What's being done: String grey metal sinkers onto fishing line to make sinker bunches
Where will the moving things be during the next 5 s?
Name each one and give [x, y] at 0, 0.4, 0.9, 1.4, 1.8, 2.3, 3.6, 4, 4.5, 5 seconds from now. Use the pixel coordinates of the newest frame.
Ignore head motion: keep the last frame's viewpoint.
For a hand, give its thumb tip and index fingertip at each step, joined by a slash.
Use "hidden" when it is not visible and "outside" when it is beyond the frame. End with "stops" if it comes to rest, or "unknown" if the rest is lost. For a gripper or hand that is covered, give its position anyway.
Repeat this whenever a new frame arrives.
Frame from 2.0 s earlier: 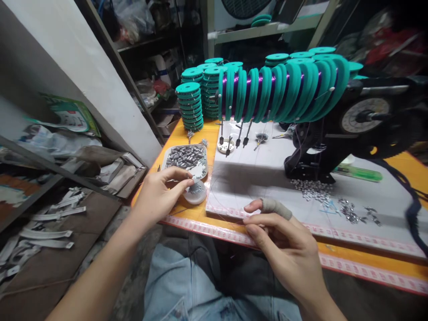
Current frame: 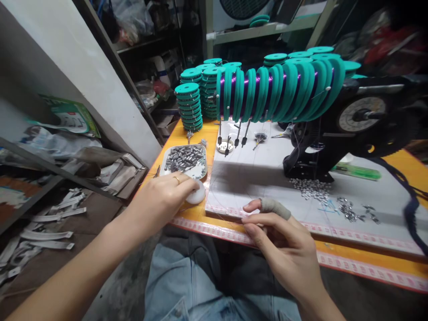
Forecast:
large bunch of grey bead-like sinkers: [196, 186] [193, 187] [189, 185] [187, 178] [196, 220] [204, 255] [206, 269] [211, 265] hidden hidden
left hand: [188, 188]/[194, 192] [185, 188]/[195, 193] [185, 185]/[193, 189] [178, 181]/[184, 182] [192, 230]/[178, 231] [217, 265]/[214, 238] [218, 269]/[222, 266] [215, 263]/[219, 272] unknown
right hand: [249, 223]/[245, 227] [248, 221]/[244, 225] [249, 222]/[244, 226] [249, 222]/[244, 226] [237, 249]/[232, 253] [231, 288]/[224, 292] [229, 276]/[225, 276] [223, 261]/[219, 263] [209, 249]/[205, 253] [211, 240]/[205, 241]

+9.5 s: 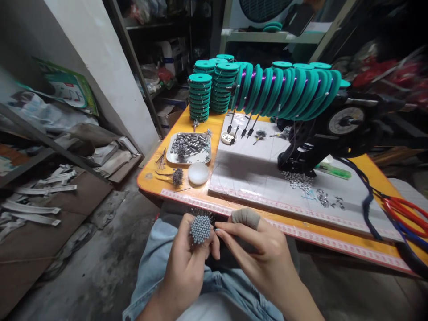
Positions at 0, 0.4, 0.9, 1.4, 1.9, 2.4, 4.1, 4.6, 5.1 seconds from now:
large bunch of grey bead-like sinkers: [200, 229] [202, 228] [179, 231] [178, 229] [190, 245] [160, 252] [195, 238] [203, 244] [210, 250]
blue-handled pliers: [411, 245] [411, 245] [411, 245] [411, 245] [411, 245] [411, 245] [411, 245] [411, 245] outside
left hand: [210, 225]/[208, 238] [214, 226]/[212, 236] [191, 225]/[191, 238] [193, 227]/[201, 232] [214, 258]/[212, 265] [187, 259]/[181, 273] [229, 238]/[228, 240] unknown
right hand: [224, 231]/[215, 226] [225, 232]/[218, 224] [224, 241]/[224, 248] [237, 233]/[227, 232] [231, 244]/[217, 246] [238, 234]/[211, 216] [240, 238]/[228, 232] [427, 225]/[417, 210] outside

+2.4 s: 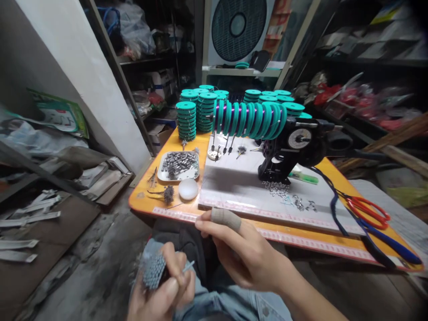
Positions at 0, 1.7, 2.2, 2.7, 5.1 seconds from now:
large bunch of grey bead-like sinkers: [153, 268] [185, 251] [193, 257] [200, 262] [194, 186]
blue-handled pliers: [387, 245] [387, 245] [387, 245] outside hidden
left hand: [178, 271]/[173, 288] [215, 247]/[215, 250] unknown
right hand: [223, 242]/[198, 228] [224, 246]/[214, 241] [377, 219]/[370, 208] [412, 279]/[401, 244] unknown

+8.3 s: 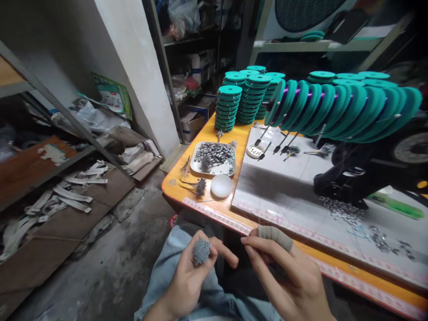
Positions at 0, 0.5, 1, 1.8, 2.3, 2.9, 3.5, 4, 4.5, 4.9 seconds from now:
large bunch of grey bead-like sinkers: [201, 251] [138, 192] [171, 173] [175, 225] [199, 270] [194, 277] [193, 274] [192, 276] [207, 308] [197, 300]
small bundle of thin wire stems: [185, 168] [185, 168] [191, 181] [204, 214] [230, 246] [228, 262] [227, 255] stops
left hand: [214, 249]/[216, 258] [164, 186]/[169, 184] [180, 171]/[188, 169] [210, 214]/[197, 193] [235, 249]/[236, 253] [230, 252]/[232, 258] [227, 249]/[229, 256] [228, 250]/[228, 255] [224, 258]/[231, 256] [223, 258]/[230, 257]
right hand: [253, 249]/[244, 243] [255, 250]/[246, 246] [254, 253]/[244, 249] [246, 244]/[239, 245] [244, 243]/[238, 243] [242, 260]/[237, 271] [240, 266]/[240, 283] [242, 267]/[241, 281] [241, 257]/[242, 274] [240, 259]/[233, 264]

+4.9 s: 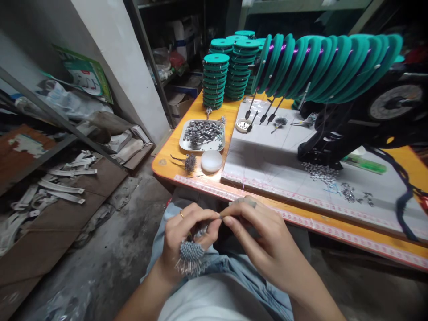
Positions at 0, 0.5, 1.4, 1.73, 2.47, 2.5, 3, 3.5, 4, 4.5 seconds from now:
large bunch of grey bead-like sinkers: [191, 255] [174, 250] [180, 131] [183, 128] [187, 200] [186, 201] [181, 214] [186, 223] [185, 213] [183, 227]
small bundle of thin wire stems: [215, 220] [206, 219] [171, 152] stops
grey cylindrical metal sinker: hidden hidden hidden hidden [222, 206] [221, 206] [227, 215] [229, 217] stops
left hand: [214, 221]/[220, 219] [206, 218]/[214, 221] [184, 138]/[183, 136] [186, 134]/[182, 132] [222, 205]/[220, 201] [223, 208]/[219, 204] [224, 215]/[218, 209] [228, 221]/[230, 208] [224, 213]/[221, 211] [226, 216]/[226, 217]
right hand: [228, 218]/[222, 224] [218, 236]/[224, 249] [235, 200]/[229, 204] [241, 197]/[236, 203] [238, 217]/[234, 225] [238, 218]/[234, 226] [243, 222]/[237, 230] [242, 223]/[236, 231] [245, 222]/[240, 232] [241, 218]/[234, 220]

